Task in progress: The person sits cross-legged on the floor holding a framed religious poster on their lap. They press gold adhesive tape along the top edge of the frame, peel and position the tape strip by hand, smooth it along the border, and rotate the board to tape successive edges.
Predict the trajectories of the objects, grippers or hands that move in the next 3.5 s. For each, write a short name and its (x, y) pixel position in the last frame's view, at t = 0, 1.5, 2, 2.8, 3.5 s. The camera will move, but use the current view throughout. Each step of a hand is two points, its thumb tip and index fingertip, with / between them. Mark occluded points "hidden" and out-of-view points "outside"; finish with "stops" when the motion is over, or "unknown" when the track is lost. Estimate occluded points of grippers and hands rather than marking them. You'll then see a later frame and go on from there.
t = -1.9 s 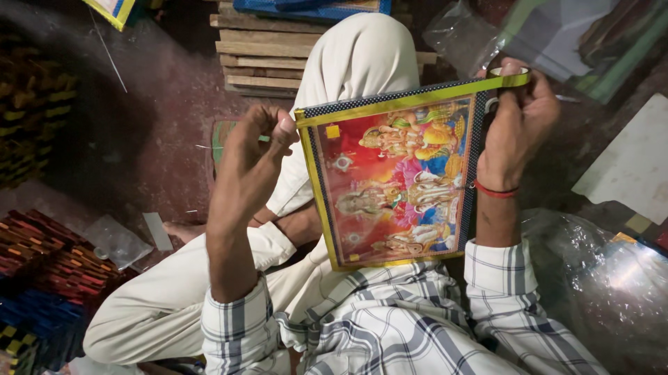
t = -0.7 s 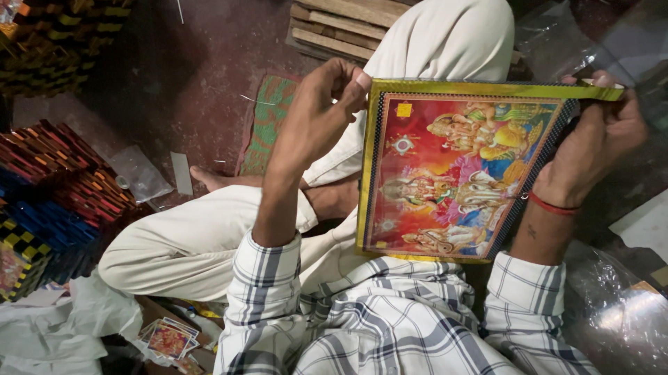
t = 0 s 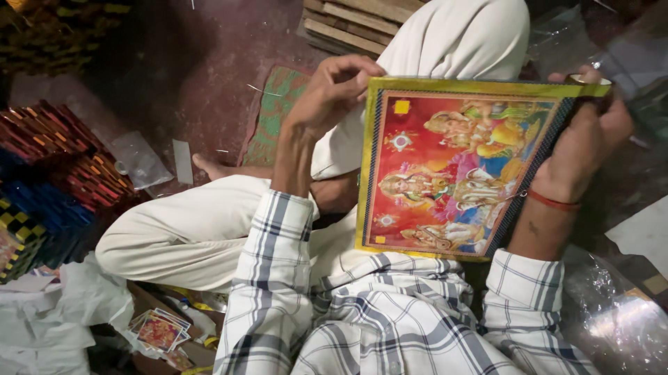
gold-bordered framed deity poster: (457, 170) hidden (430, 168) (422, 171) hidden
roll of gold tape: (590, 85) (559, 77) (594, 90) (584, 99) hidden
right hand: (590, 74)/(582, 70) (559, 79)/(565, 60) (588, 101)/(604, 79) (617, 114)/(626, 109) (559, 141)/(563, 139)

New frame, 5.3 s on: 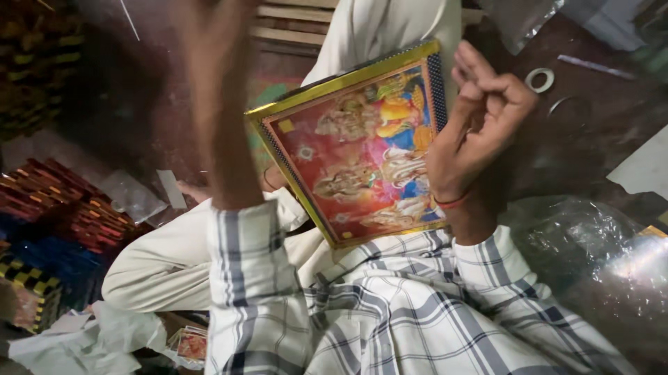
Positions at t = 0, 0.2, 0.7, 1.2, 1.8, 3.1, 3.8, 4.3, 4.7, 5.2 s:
gold-bordered framed deity poster: (357, 148) (349, 154) (345, 174) (355, 172) (360, 171) (355, 170) (365, 160) (365, 134) (396, 163) (399, 162)
roll of gold tape: hidden (175, 63) (213, 86) (223, 84) (230, 81) (221, 89) (218, 92) (201, 102) (287, 198) (277, 171)
left hand: outside (178, 82)/(183, 56) (205, 111)/(227, 86) (218, 107)/(235, 78) (225, 105)/(241, 81) (215, 112)/(232, 96) (213, 115)/(229, 98) (201, 130)/(218, 109) (279, 207)/(292, 196) (280, 189)/(281, 178)
right hand: (469, 86)/(478, 83) (430, 94)/(438, 95) (417, 103)/(422, 104) (284, 146)/(289, 140) (280, 127)/(276, 112) (349, 126)/(353, 126) (422, 129)/(424, 119) (465, 114)/(476, 111) (423, 97)/(420, 79) (478, 105)/(474, 106)

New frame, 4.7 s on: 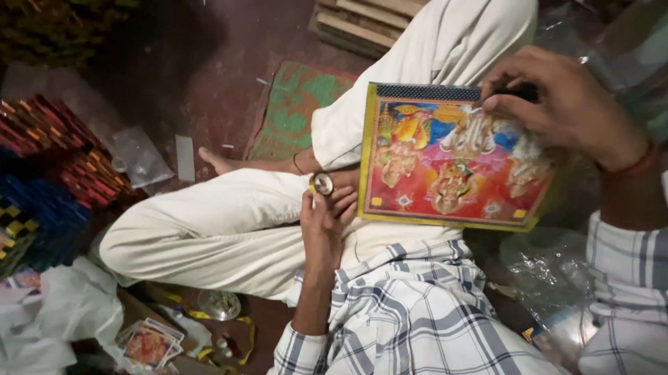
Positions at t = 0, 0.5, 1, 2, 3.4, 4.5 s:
roll of gold tape: (322, 184) (332, 151) (441, 151) (456, 121) (622, 105) (618, 97)
left hand: (314, 191)/(325, 185) (332, 168)/(332, 158) (430, 174)/(432, 155) (427, 131)/(427, 123) (365, 93)/(359, 98) (355, 89)/(355, 94)
right hand: (493, 106)/(493, 90) (548, 118)/(542, 120) (456, 154)/(448, 128) (451, 121)/(459, 106) (625, 98)/(614, 95) (616, 90)/(606, 90)

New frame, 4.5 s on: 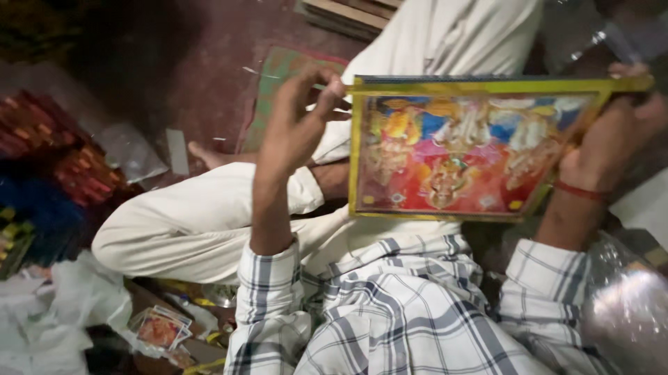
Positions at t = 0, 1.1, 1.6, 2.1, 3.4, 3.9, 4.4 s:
gold-bordered framed deity poster: (464, 148) (466, 147) (468, 144) (471, 146) (445, 150) (444, 150) (442, 158)
roll of gold tape: (631, 83) (633, 79) (631, 78) (625, 74) (591, 67) (583, 67) (579, 67)
left hand: (340, 83)/(341, 87) (340, 77)/(343, 85) (349, 77)/(351, 82) (323, 82)/(322, 73) (464, 83)/(419, 88) (534, 80)/(519, 46) (570, 78)/(584, 47)
right hand: (630, 76)/(618, 76) (622, 83)/(620, 77) (625, 71)/(616, 76) (609, 75)/(616, 72) (587, 60)/(580, 59) (580, 62)/(572, 59) (577, 67)/(578, 46)

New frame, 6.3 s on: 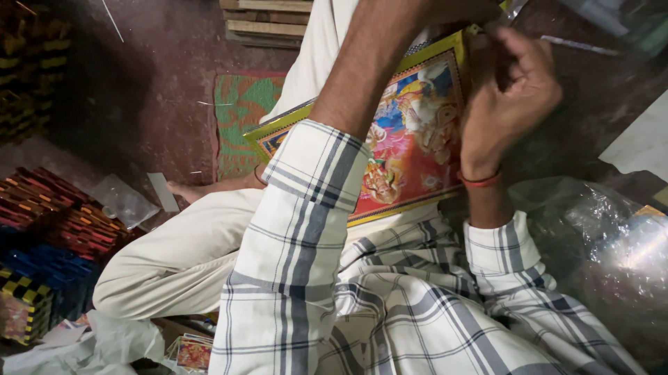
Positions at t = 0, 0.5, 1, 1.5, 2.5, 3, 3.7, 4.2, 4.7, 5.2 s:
gold-bordered framed deity poster: (376, 141) (371, 138) (365, 136) (308, 171) (280, 211) (328, 179) outside outside outside outside
roll of gold tape: hidden hidden hidden (214, 128) (236, 128) (236, 126) (102, 201) (55, 264) (59, 252) (60, 250)
right hand: (485, 43)/(493, 30) (477, 51)/(483, 40) (486, 59)/(495, 53) (445, 80)/(450, 76) (460, 80)/(472, 74) (519, 97)/(506, 96) outside outside outside outside

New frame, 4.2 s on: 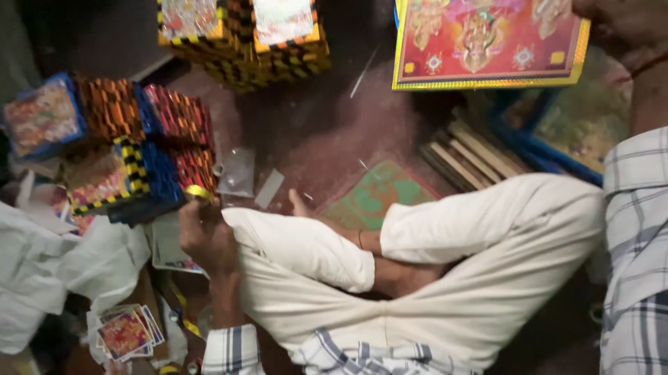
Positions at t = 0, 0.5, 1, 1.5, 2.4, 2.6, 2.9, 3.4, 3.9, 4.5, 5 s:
gold-bordered framed deity poster: (491, 26) outside outside (477, 39) (477, 39) (477, 39) hidden hidden hidden hidden hidden
roll of gold tape: (198, 194) (206, 187) (206, 186) (200, 190) (199, 194) (202, 203) (331, 225) (406, 277) (501, 341) (520, 361) (539, 339)
blue-bordered framed deity poster: (579, 123) (579, 123) (579, 123) (579, 123) outside outside (519, 330) (518, 341) stops
left hand: (214, 203)/(204, 203) (222, 194)/(213, 194) (221, 194)/(211, 193) (218, 199)/(211, 198) (220, 200)/(214, 198) (225, 213)/(217, 211) (338, 243)/(331, 235) (403, 298)/(403, 284) (485, 362)/(489, 342) outside/(516, 365) (487, 335)/(497, 316)
right hand: (574, 6)/outside outside (570, 21)/(571, 27) outside unknown

